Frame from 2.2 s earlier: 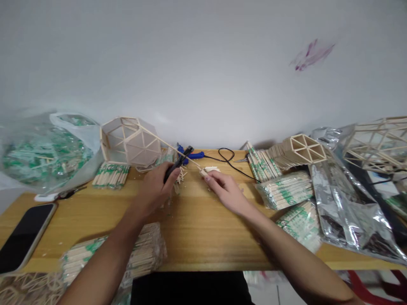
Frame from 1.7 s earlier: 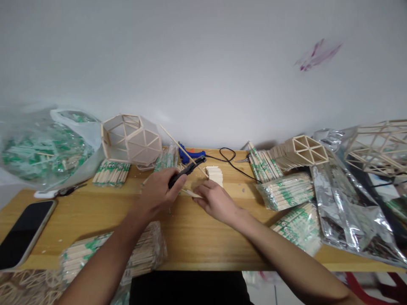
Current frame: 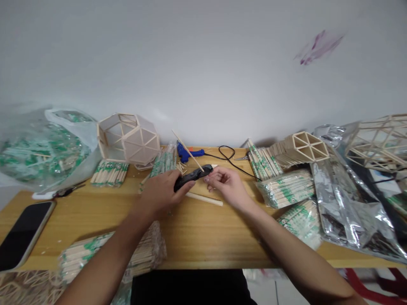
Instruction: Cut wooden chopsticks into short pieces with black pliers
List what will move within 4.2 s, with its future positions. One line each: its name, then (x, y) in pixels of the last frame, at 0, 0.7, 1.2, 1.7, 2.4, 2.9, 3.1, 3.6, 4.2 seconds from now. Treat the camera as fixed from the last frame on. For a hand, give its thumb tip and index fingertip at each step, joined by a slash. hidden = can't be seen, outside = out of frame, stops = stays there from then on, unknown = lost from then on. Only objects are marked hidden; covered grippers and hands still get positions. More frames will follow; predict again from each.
black pliers: (189, 178) (191, 177) (190, 177) (190, 178) (191, 179) (197, 191) (196, 189) (179, 163) (172, 160)
long wooden chopstick: (191, 155) (192, 154) (191, 153) (190, 154) (194, 157) (206, 169) (206, 169) (203, 170) (185, 181)
left hand: (192, 181)/(180, 185) (193, 181)/(184, 181) (193, 181)/(185, 181) (192, 183)/(185, 181) (193, 182)/(181, 190) (200, 194)/(184, 198) (200, 193)/(182, 197) (186, 170)/(178, 181) (184, 172)/(179, 174)
right hand: (202, 179)/(207, 179) (203, 179)/(210, 181) (202, 180)/(208, 180) (203, 181)/(205, 184) (204, 186)/(203, 181) (206, 182)/(205, 184) (206, 179)/(206, 182) (202, 182)/(201, 186) (200, 203)/(197, 190)

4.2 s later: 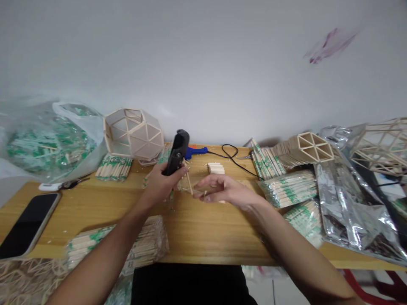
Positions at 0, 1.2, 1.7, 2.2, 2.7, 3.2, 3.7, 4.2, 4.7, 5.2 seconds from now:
black pliers: (176, 156) (175, 156) (175, 156) (171, 154) (164, 151) (161, 150) stops
long wooden chopstick: (188, 177) (187, 175) (187, 175) (187, 173) (190, 173) (194, 166) stops
short chopstick piece: (205, 194) (216, 171) (217, 171) hidden hidden hidden hidden hidden hidden hidden
left hand: (188, 168)/(183, 170) (185, 166)/(182, 169) (185, 166)/(182, 169) (185, 164)/(181, 168) (179, 160)/(175, 163) stops
right hand: (204, 199)/(200, 187) (215, 170)/(213, 170) (217, 170)/(215, 170) (194, 193)/(194, 190) (197, 187)/(198, 194) (206, 176)/(205, 177) (207, 175)/(205, 177) (204, 177)/(203, 180) (200, 177)/(201, 177) (204, 177)/(202, 180)

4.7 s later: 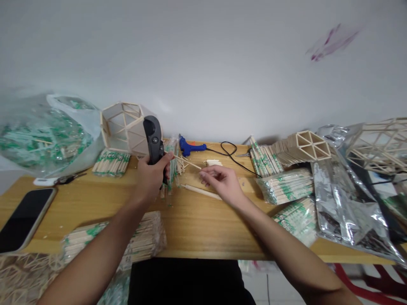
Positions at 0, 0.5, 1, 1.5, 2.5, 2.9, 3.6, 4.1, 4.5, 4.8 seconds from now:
black pliers: (155, 146) (158, 146) (162, 148) (170, 150) (194, 169) (195, 169) (194, 169) (182, 160) (174, 153) (152, 146)
long wooden chopstick: (190, 163) (191, 164) (195, 165) (220, 188) (213, 180) (214, 179) (214, 179) (219, 181) (200, 169) (184, 164)
left hand: (173, 153)/(170, 159) (176, 154)/(172, 161) (178, 155)/(176, 162) (177, 157)/(178, 165) (189, 176)/(185, 173) (190, 175)/(185, 172) (189, 176)/(184, 172) (188, 167)/(181, 175) (188, 164)/(186, 166) (176, 155)/(170, 156)
right hand: (199, 174)/(199, 174) (202, 174)/(201, 176) (202, 172)/(202, 168) (212, 164)/(211, 166) (208, 167)/(209, 174) (208, 167)/(209, 173) (208, 166)/(207, 176) (208, 167)/(205, 165) (215, 161)/(218, 165) (200, 175)/(206, 177)

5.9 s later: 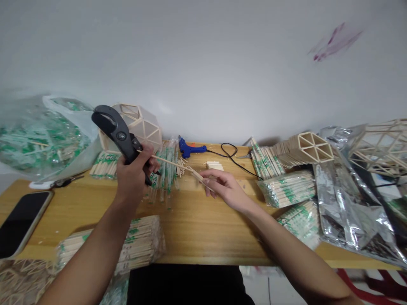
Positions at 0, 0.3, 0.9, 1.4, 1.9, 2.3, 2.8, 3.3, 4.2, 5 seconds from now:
black pliers: (124, 141) (127, 141) (160, 148) (162, 150) (182, 165) (190, 171) (191, 170) (191, 170) (176, 158) (192, 173)
long wooden chopstick: (167, 161) (168, 162) (185, 166) (190, 158) (197, 150) (195, 155) (195, 154) (195, 155) (180, 145) (202, 160)
wooden measuring guide stick: (205, 182) (204, 181) (204, 179) (206, 172) (212, 167) (212, 171) (212, 170) (211, 171) (204, 173) (206, 196)
left hand: (157, 145)/(148, 152) (160, 146)/(149, 152) (177, 157)/(173, 162) (172, 155)/(169, 164) (187, 169)/(185, 156) (194, 177)/(196, 160) (194, 176)/(196, 161) (194, 176)/(196, 164) (177, 161)/(174, 167) (192, 176)/(186, 175)
right hand: (202, 180)/(196, 178) (203, 179)/(198, 177) (202, 178)/(198, 176) (207, 174)/(203, 171) (211, 170)/(208, 166) (209, 172)/(206, 171) (209, 172)/(205, 174) (211, 172)/(211, 184) (203, 177)/(203, 178) (217, 177)/(209, 165)

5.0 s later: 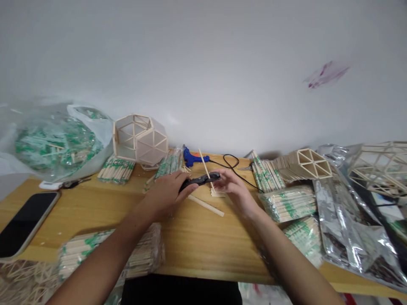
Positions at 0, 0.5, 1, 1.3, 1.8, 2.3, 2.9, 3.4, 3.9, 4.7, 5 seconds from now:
black pliers: (196, 182) (201, 194) (201, 194) (198, 188) (196, 182) (196, 180) (196, 180) (197, 183) (197, 184) (200, 194) (197, 189)
long wooden chopstick: (206, 169) (213, 182) (217, 181) (215, 180) (206, 167) (204, 166) (203, 166) (203, 169) (204, 169) (213, 182) (218, 180)
left hand: (195, 184)/(189, 183) (202, 195)/(190, 193) (204, 197)/(191, 194) (201, 190)/(187, 195) (197, 183)/(185, 189) (196, 183)/(187, 185) (196, 182)/(188, 184) (197, 185)/(189, 186) (196, 186)/(187, 192) (204, 195)/(188, 201) (202, 191)/(183, 197)
right hand: (220, 187)/(212, 175) (211, 176)/(208, 189) (214, 173)/(215, 189) (220, 171)/(212, 182) (210, 181)/(211, 188) (211, 182)/(210, 186) (211, 183)/(210, 186) (213, 186)/(212, 193) (214, 187)/(211, 193) (213, 185)/(212, 188) (216, 181)/(215, 183)

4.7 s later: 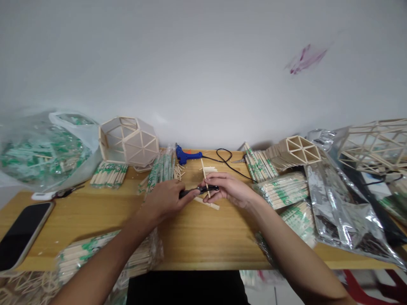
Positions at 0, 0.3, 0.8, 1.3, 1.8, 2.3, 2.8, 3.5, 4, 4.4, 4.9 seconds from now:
black pliers: (193, 191) (191, 186) (178, 168) (184, 171) (173, 164) (172, 164) (172, 163) (168, 161) (176, 166) (182, 170) (190, 176)
long wooden chopstick: (205, 178) (210, 175) (202, 176) (191, 189) (183, 182) (183, 182) (183, 182) (187, 176) (197, 176) (210, 188) (213, 187)
short chopstick piece: hidden hidden hidden (197, 205) (216, 166) (212, 173) (212, 174) hidden hidden hidden hidden
left hand: (197, 191)/(183, 199) (195, 187)/(178, 195) (185, 174)/(179, 180) (189, 182)/(184, 186) (180, 173)/(175, 179) (181, 173)/(175, 179) (181, 173)/(175, 179) (180, 170)/(178, 173) (187, 177)/(176, 187) (185, 177)/(180, 182) (186, 183)/(183, 181)
right hand: (204, 181)/(204, 184) (206, 176)/(206, 179) (200, 180)/(200, 183) (190, 199)/(191, 200) (214, 169)/(214, 165) (213, 172)/(209, 173) (213, 173)/(208, 174) (193, 187)/(193, 189) (205, 172)/(204, 171) (207, 172)/(207, 167) (205, 172)/(212, 173)

